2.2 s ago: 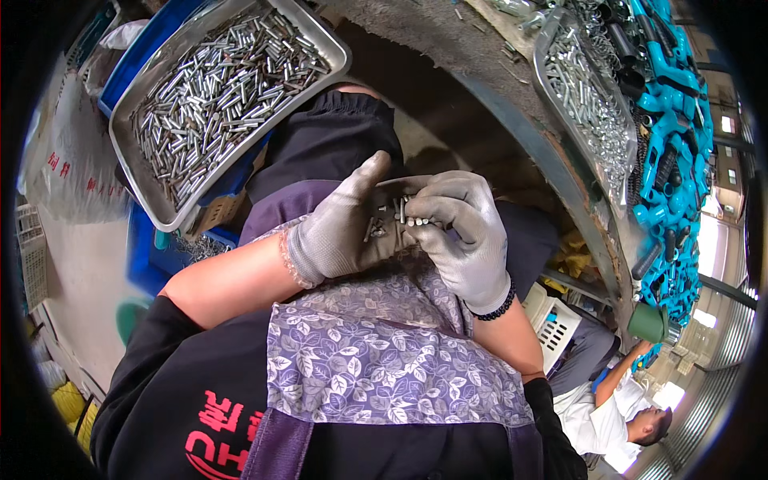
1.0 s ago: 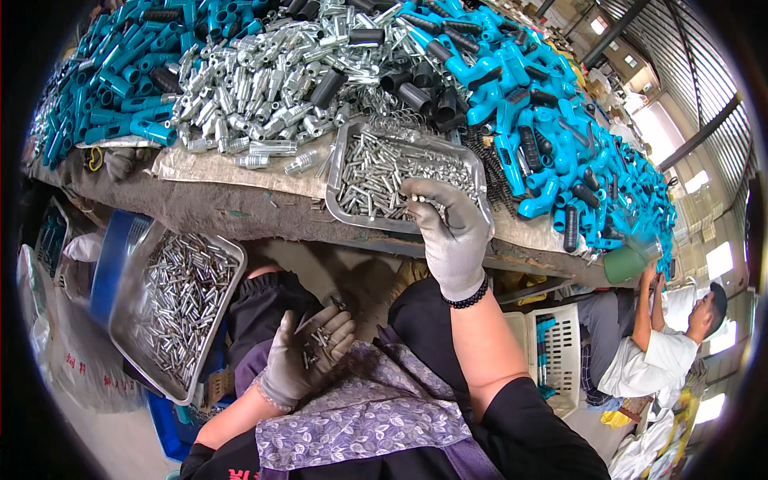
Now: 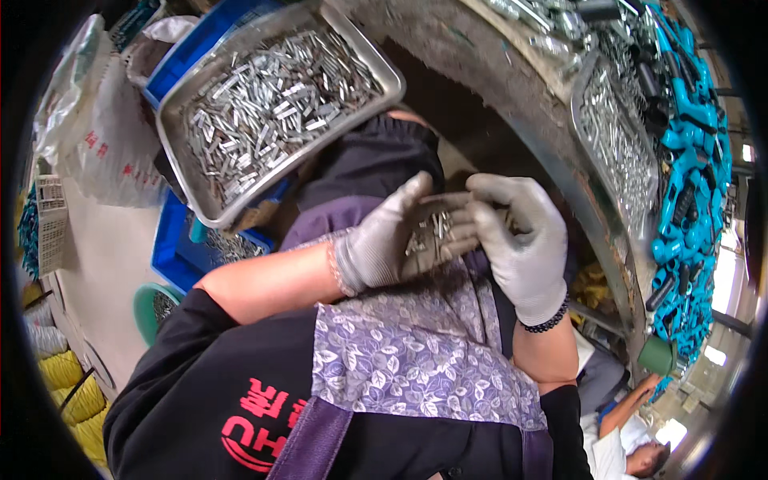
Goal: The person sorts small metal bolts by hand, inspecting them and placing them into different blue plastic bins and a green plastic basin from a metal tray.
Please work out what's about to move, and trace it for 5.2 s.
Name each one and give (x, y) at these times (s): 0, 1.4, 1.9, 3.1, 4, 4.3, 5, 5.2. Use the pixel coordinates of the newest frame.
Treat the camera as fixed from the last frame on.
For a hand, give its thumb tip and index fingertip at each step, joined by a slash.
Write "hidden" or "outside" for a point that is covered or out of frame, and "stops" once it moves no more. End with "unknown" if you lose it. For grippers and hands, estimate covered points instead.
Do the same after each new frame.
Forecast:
small handful of metal pins: (428, 233) (420, 229) (426, 225) (423, 226) (421, 225) (430, 231) (459, 219) (468, 255)
few short metal pins: hidden hidden (479, 235) (519, 232) (627, 166) hidden hidden hidden
left hand: (422, 171)/(474, 202) (419, 170)/(464, 184) (415, 172)/(461, 185) (416, 173)/(459, 188) (416, 177)/(456, 188) (431, 181)/(471, 196) (447, 148)/(505, 179) (472, 175)/(523, 219)
right hand: (473, 210)/(471, 192) (428, 228)/(434, 226) (464, 239)/(477, 218) (508, 233)/(516, 221) (611, 149)/(612, 143) (620, 95)/(634, 91) (490, 264)/(495, 253) (484, 274)/(477, 259)

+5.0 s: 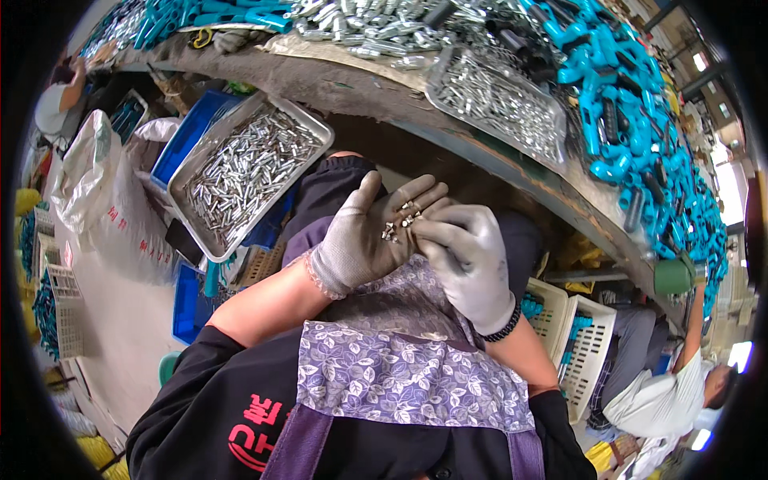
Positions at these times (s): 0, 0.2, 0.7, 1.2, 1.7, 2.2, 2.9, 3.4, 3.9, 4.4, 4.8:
small handful of metal pins: (400, 222) (415, 247) (415, 256) hidden hidden hidden hidden hidden hidden hidden hidden
left hand: (369, 170)/(429, 179) (393, 182)/(450, 202) (394, 191)/(443, 199) (519, 65)/(527, 83) (430, 113)/(439, 100) (186, 309)/(194, 300) (253, 324)/(252, 321) (260, 297)/(247, 300) (264, 304)/(263, 307) (220, 331)/(230, 331) (213, 336)/(211, 331)
right hand: (428, 243)/(423, 230) (428, 255)/(414, 242) (428, 251)/(422, 242) (512, 249)/(520, 243) (534, 258)/(541, 252) (262, 150)/(261, 142) (463, 158)/(464, 156) (471, 190)/(472, 189) (464, 206)/(466, 205) (452, 184)/(454, 184) (466, 186)/(469, 184)

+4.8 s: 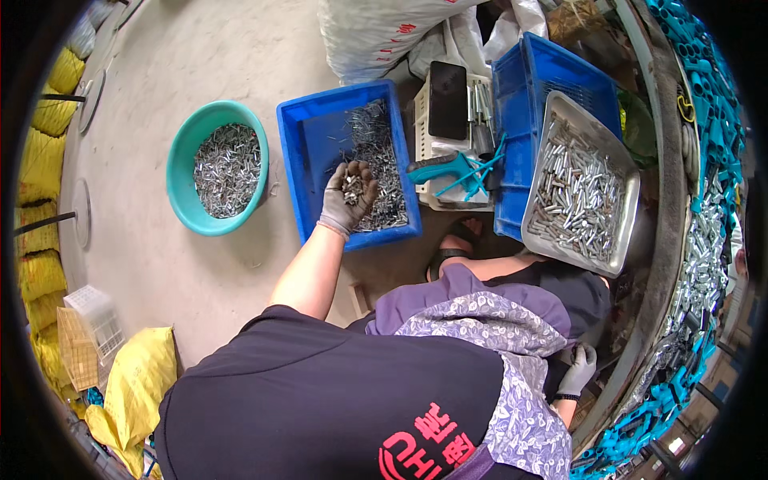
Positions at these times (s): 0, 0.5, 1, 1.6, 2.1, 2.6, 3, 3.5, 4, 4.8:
large handful of metal pins: (353, 188) (377, 187) (569, 285) (574, 337) (584, 350) (578, 343) (588, 348) (592, 345) (580, 353) (578, 352)
left hand: (338, 165)/(348, 164) (365, 155)/(381, 152) (580, 237)/(610, 251) (595, 307)/(606, 322) (605, 338)/(608, 336) (604, 324)/(604, 334) (608, 327)/(609, 337) (615, 321)/(613, 333) (598, 328)/(601, 344) (603, 331)/(601, 344)
right hand: (581, 347)/(581, 346) (585, 342)/(584, 340) (564, 319)/(574, 312) (598, 359)/(607, 353) (581, 365)/(593, 356) (585, 353)/(592, 352) (603, 361)/(608, 359) (652, 349)/(656, 345) (594, 365)/(603, 357) (602, 384)/(609, 383)

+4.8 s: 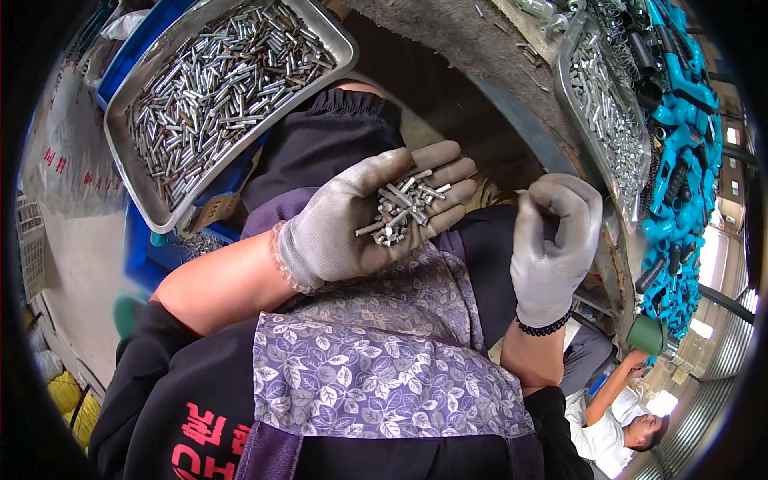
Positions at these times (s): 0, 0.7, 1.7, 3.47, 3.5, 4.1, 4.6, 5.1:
large handful of metal pins: (403, 206) (405, 208) (390, 221) (378, 193) (378, 190) (389, 187) (378, 196) (377, 192)
left hand: (402, 143)/(455, 149) (395, 145)/(445, 156) (389, 143)/(426, 163) (370, 132)/(408, 130) (368, 131)/(406, 130) (385, 134)/(432, 137) (377, 132)/(428, 140) (370, 133)/(408, 144)
right hand: (528, 200)/(531, 191) (439, 207)/(433, 182) (401, 199)/(410, 183) (367, 124)/(364, 98) (361, 98)/(361, 69) (417, 196)/(412, 175) (410, 199)/(406, 189) (406, 198)/(406, 187)

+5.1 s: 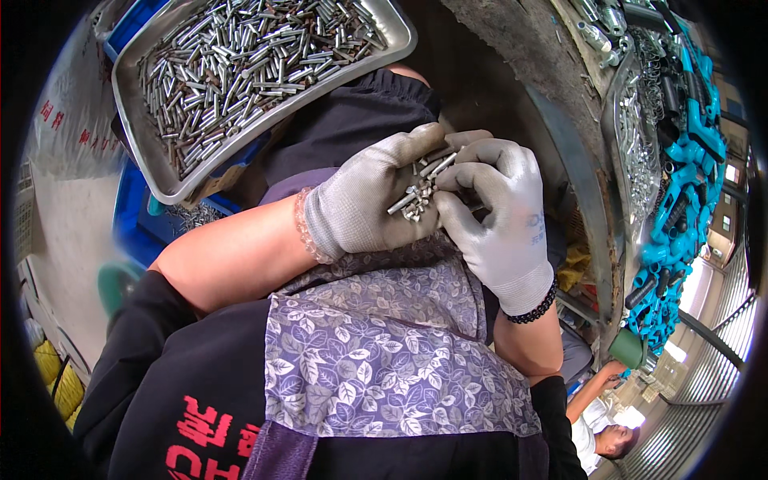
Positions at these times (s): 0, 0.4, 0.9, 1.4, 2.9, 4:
large handful of metal pins: (421, 186) (412, 196) (428, 184) (432, 184) (440, 188) (385, 153)
left hand: (421, 125)/(460, 143) (435, 143)/(463, 159) (427, 123)/(479, 138) (429, 134)/(476, 144) (444, 138)/(491, 146) (371, 98)/(410, 82)
right hand: (451, 196)/(456, 186) (431, 126)/(433, 93) (452, 203)/(456, 183) (454, 197)/(463, 189) (459, 189)/(481, 187) (556, 254)/(555, 251)

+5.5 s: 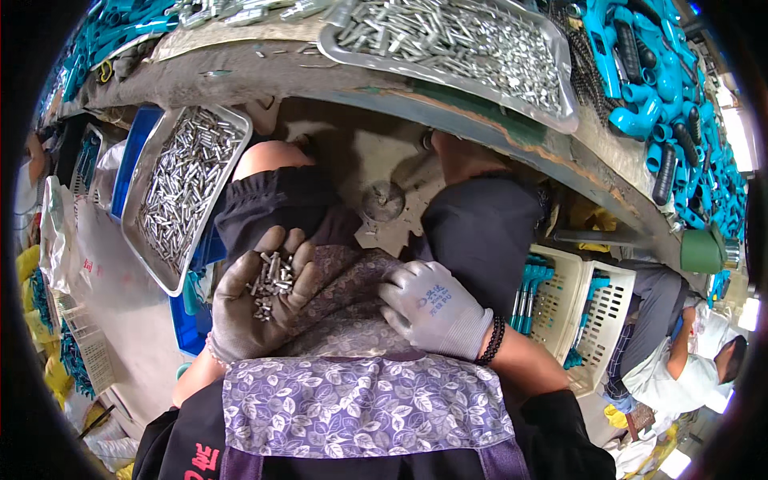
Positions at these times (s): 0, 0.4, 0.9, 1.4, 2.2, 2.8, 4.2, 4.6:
large handful of metal pins: (271, 283) (288, 285) (294, 225) (290, 226) (287, 217) (262, 270) (282, 234) (282, 237)
left hand: (244, 254)/(273, 230) (260, 254)/(292, 230) (263, 204)/(314, 193) (266, 199)/(318, 194) (274, 189)/(309, 170) (238, 234)/(276, 207) (268, 196)/(302, 176) (269, 201)/(301, 181)
right hand: (388, 314)/(389, 297) (425, 286)/(422, 268) (397, 169)/(400, 165) (364, 158)/(358, 157) (393, 197)/(392, 187) (373, 230)/(378, 201) (423, 64)/(436, 65) (410, 50)/(420, 51)

